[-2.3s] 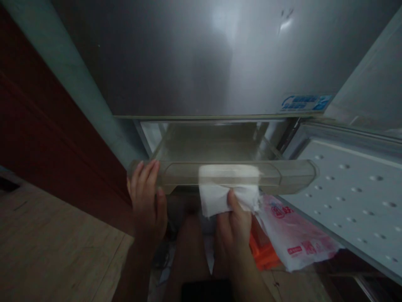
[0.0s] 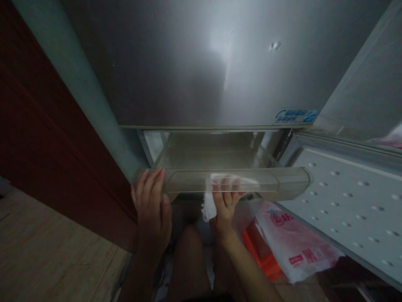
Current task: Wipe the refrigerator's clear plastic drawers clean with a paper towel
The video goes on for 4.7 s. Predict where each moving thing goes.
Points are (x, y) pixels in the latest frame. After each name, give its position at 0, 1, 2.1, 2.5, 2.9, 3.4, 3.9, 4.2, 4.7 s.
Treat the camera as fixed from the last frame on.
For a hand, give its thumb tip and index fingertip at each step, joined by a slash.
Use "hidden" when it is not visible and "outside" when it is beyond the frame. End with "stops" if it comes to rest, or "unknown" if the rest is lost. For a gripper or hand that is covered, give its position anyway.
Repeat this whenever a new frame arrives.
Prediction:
white paper towel: (220, 193) (237, 196) (191, 200) (192, 202) (229, 199) (200, 192) (216, 194) (248, 200) (247, 195)
right hand: (213, 202)/(211, 184) (235, 204)/(234, 193) (189, 209)/(177, 195) (189, 208)/(178, 196) (224, 212)/(216, 198) (191, 202)/(181, 188) (215, 204)/(204, 194) (243, 218)/(238, 197) (240, 204)/(238, 194)

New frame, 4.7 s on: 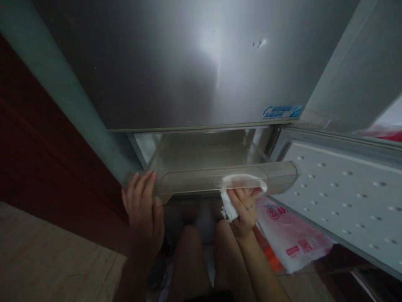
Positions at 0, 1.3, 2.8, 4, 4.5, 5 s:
white paper towel: (239, 191) (239, 195) (184, 193) (184, 200) (239, 199) (184, 201)
right hand: (233, 201)/(230, 191) (235, 205)/(232, 195) (175, 208)/(166, 194) (180, 210)/(168, 201) (235, 211)/(226, 196) (181, 218)/(171, 200)

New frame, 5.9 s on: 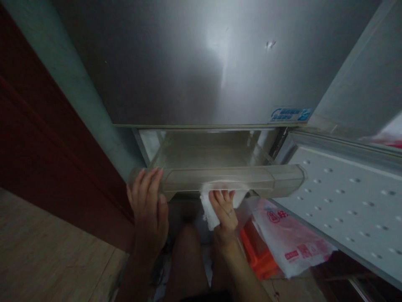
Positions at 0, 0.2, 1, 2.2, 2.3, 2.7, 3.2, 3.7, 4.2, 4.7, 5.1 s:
white paper towel: (221, 200) (187, 202) (206, 196) (209, 192) (194, 192) (189, 197) (205, 196) (244, 196) (245, 217) (277, 212) (274, 209)
left hand: (161, 195)/(163, 169) (161, 196)/(161, 170) (161, 195)/(161, 169) (162, 194)/(162, 169) (162, 195)/(162, 169) (162, 195)/(161, 169) (162, 195)/(162, 169) (161, 195)/(162, 169) (163, 194)/(162, 168) (165, 194)/(153, 173) (177, 207)/(159, 192)
right hand: (214, 210)/(210, 196) (187, 210)/(175, 198) (203, 209)/(193, 193) (203, 205)/(192, 185) (188, 208)/(177, 189) (180, 210)/(169, 197) (203, 208)/(190, 199) (243, 210)/(233, 193) (244, 232)/(234, 213) (266, 223)/(272, 207) (263, 217)/(273, 199)

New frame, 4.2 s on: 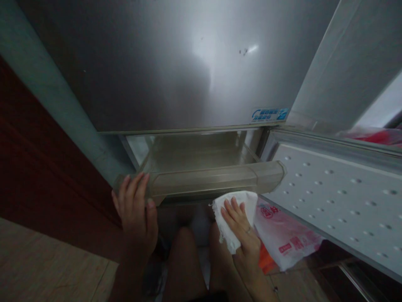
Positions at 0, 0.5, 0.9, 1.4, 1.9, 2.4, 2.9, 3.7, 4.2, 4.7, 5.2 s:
white paper towel: (234, 215) (263, 207) (260, 205) (257, 192) (249, 179) (239, 160) (233, 153) (235, 160) (216, 163) stops
clear plastic drawer: (198, 165) (219, 162) (208, 162) (209, 158) (205, 152) (202, 149) (200, 150) (201, 150) stops
left hand: (151, 198)/(148, 173) (153, 199)/(139, 178) (167, 210)/(146, 197) (171, 202)/(154, 188) (172, 187)/(155, 171) (175, 168)/(161, 151) (176, 159)/(164, 145) (173, 158)/(170, 146) (180, 167)/(182, 163) (178, 161)/(180, 160) (177, 160)/(180, 160)
right hand: (234, 229)/(223, 212) (254, 219)/(257, 203) (252, 213)/(258, 195) (251, 202)/(256, 183) (245, 190)/(247, 171) (239, 178)/(235, 154) (235, 169)/(230, 146) (232, 169)/(230, 156) (221, 159)/(218, 157) stops

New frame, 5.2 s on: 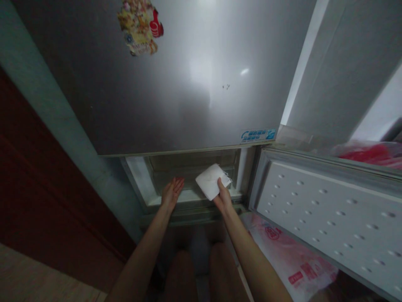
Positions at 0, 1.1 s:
white paper towel: (212, 181) (220, 208)
clear plastic drawer: (193, 213) (196, 196)
left hand: (175, 178)/(178, 178) (171, 203)/(175, 200)
right hand: (218, 178)/(216, 176) (228, 202)/(225, 197)

